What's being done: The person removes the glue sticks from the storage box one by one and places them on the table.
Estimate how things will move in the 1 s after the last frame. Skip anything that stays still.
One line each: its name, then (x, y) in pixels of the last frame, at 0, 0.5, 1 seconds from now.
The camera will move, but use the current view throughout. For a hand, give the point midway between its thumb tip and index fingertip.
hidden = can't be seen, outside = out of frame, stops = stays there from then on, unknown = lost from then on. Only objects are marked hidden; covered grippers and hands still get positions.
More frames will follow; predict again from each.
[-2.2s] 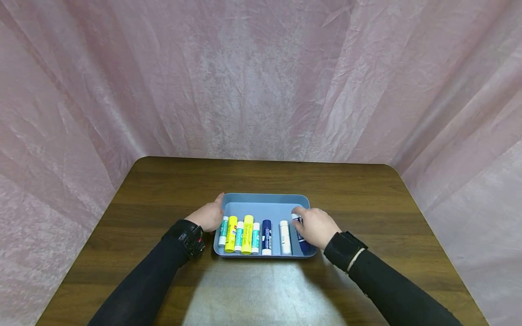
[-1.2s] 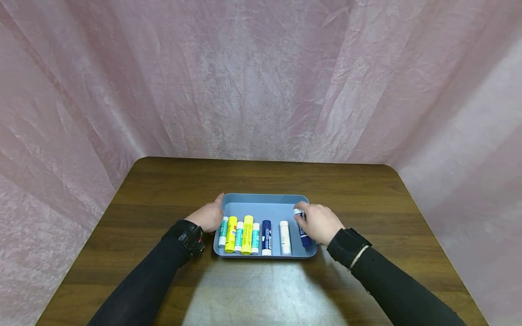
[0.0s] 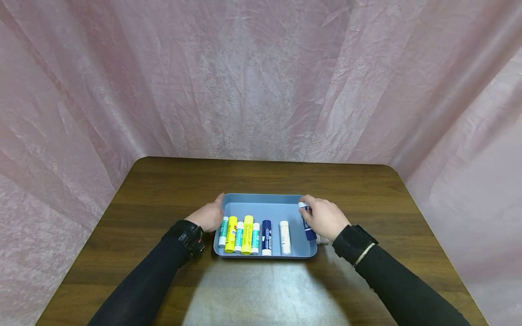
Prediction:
navy blue glue stick: (307, 222) (310, 219) (317, 217)
right hand: (297, 207) (301, 204) (308, 201)

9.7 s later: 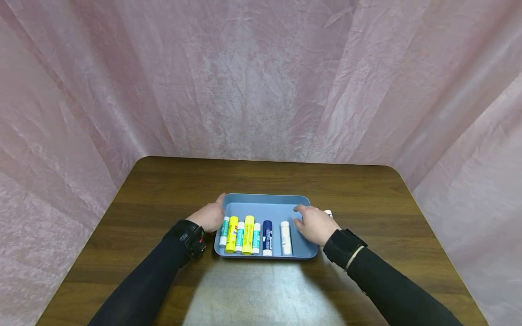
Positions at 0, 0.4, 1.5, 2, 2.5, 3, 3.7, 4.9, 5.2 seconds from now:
white glue stick: (285, 238) (285, 238) (285, 239) (285, 238) (285, 238) (286, 238) (287, 237) (294, 231) (296, 229)

